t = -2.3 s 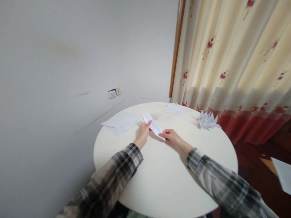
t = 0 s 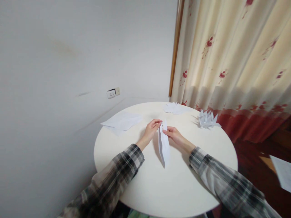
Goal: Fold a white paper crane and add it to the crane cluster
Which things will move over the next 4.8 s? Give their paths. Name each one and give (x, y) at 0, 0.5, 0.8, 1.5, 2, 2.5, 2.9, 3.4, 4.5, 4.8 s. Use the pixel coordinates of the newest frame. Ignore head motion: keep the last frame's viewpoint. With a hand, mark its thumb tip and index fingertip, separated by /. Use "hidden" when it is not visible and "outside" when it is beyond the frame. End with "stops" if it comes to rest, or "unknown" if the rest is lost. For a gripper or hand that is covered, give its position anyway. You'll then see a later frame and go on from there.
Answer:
creased white origami paper: (163, 144) (164, 148) (164, 147) (163, 149) (167, 137) (165, 131) stops
left hand: (162, 124)/(162, 122) (161, 125)/(161, 121) (161, 126)/(163, 121) (161, 126)/(162, 124) (167, 132)/(167, 132) (163, 129)/(162, 129) (165, 127)/(163, 129) (164, 127)/(159, 128) (164, 128)/(161, 127) (164, 128)/(161, 127)
right hand: (162, 132)/(161, 132) (161, 136)/(160, 136) (162, 135)/(161, 134) (161, 137)/(160, 136) (167, 126)/(167, 126) (163, 129)/(167, 126) (167, 127)/(170, 125) (167, 128)/(169, 127) (167, 126)/(168, 125) (167, 126)/(167, 125)

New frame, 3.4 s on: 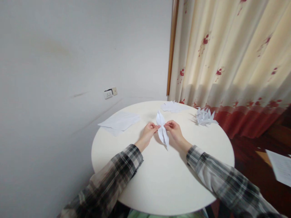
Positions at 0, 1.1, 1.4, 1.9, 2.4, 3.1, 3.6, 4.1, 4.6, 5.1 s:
left hand: (162, 126)/(157, 127) (162, 126)/(159, 125) (162, 127)/(159, 125) (160, 128)/(158, 124) (160, 126)/(159, 125) (160, 124)/(157, 127) (160, 125)/(154, 125) (161, 129)/(160, 123) (159, 126)/(160, 122) (158, 123)/(157, 121)
right hand: (164, 126)/(167, 126) (165, 124)/(166, 123) (165, 125)/(165, 123) (165, 125)/(165, 123) (164, 127)/(164, 122) (168, 125)/(167, 122) (166, 125)/(170, 127) (164, 129)/(162, 123) (169, 121)/(168, 116) (164, 125)/(164, 127)

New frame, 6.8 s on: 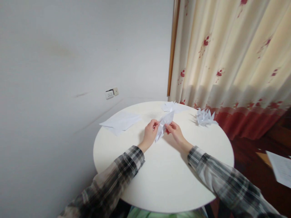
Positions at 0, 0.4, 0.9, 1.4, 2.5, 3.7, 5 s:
right hand: (165, 125)/(166, 127) (166, 126)/(167, 129) (166, 127)/(169, 127) (165, 128)/(164, 123) (165, 129)/(165, 121) (163, 128)/(165, 130) (171, 125)/(172, 127)

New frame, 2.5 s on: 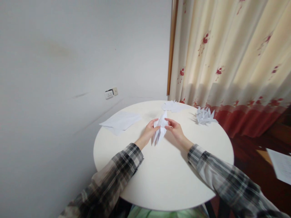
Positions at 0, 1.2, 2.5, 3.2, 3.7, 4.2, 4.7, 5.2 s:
left hand: (160, 127)/(159, 120) (159, 126)/(156, 123) (157, 124)/(155, 121) (155, 122)/(154, 124) (154, 123)/(155, 126) (155, 125)/(157, 127) (150, 124)/(148, 123) (157, 128)/(160, 121)
right hand: (165, 127)/(165, 119) (162, 127)/(164, 129) (170, 123)/(172, 125) (168, 121)/(165, 123) (167, 122)/(163, 122) (172, 118)/(168, 119) (174, 120)/(174, 119) (174, 118)/(172, 120)

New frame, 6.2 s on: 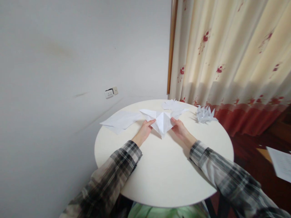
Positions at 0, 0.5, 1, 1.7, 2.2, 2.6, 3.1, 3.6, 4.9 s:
creased white origami paper: (162, 121) (162, 122) (166, 118) (161, 115) (161, 116) (165, 122) (168, 131) (168, 130) (166, 124)
left hand: (156, 121)/(156, 117) (154, 120)/(154, 118) (163, 128)/(164, 126) (159, 124)/(159, 120) (160, 125)/(160, 122) (153, 120)/(161, 118) (150, 118)/(160, 121) (156, 124)/(158, 119) (158, 128)/(152, 117)
right hand: (171, 119)/(169, 117) (171, 120)/(172, 117) (172, 119)/(174, 116) (166, 123)/(166, 122) (167, 121)/(166, 119) (173, 121)/(170, 117) (178, 130)/(175, 127) (178, 130)/(174, 123) (175, 123)/(175, 119)

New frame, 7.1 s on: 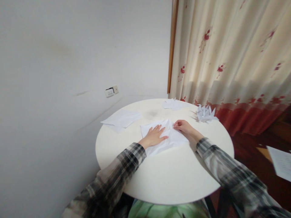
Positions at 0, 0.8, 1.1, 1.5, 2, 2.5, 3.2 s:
left hand: (168, 137)/(165, 128) (169, 137)/(169, 129) (172, 139)/(173, 131) (164, 133)/(162, 127) (158, 131)/(153, 125) (158, 131)/(154, 124) (158, 131)/(156, 125)
right hand: (174, 128)/(175, 126) (165, 121)/(161, 121) (166, 120)/(161, 121) (164, 123)/(161, 122) (162, 130)/(159, 127) (163, 132)/(164, 125) (168, 126)/(171, 121)

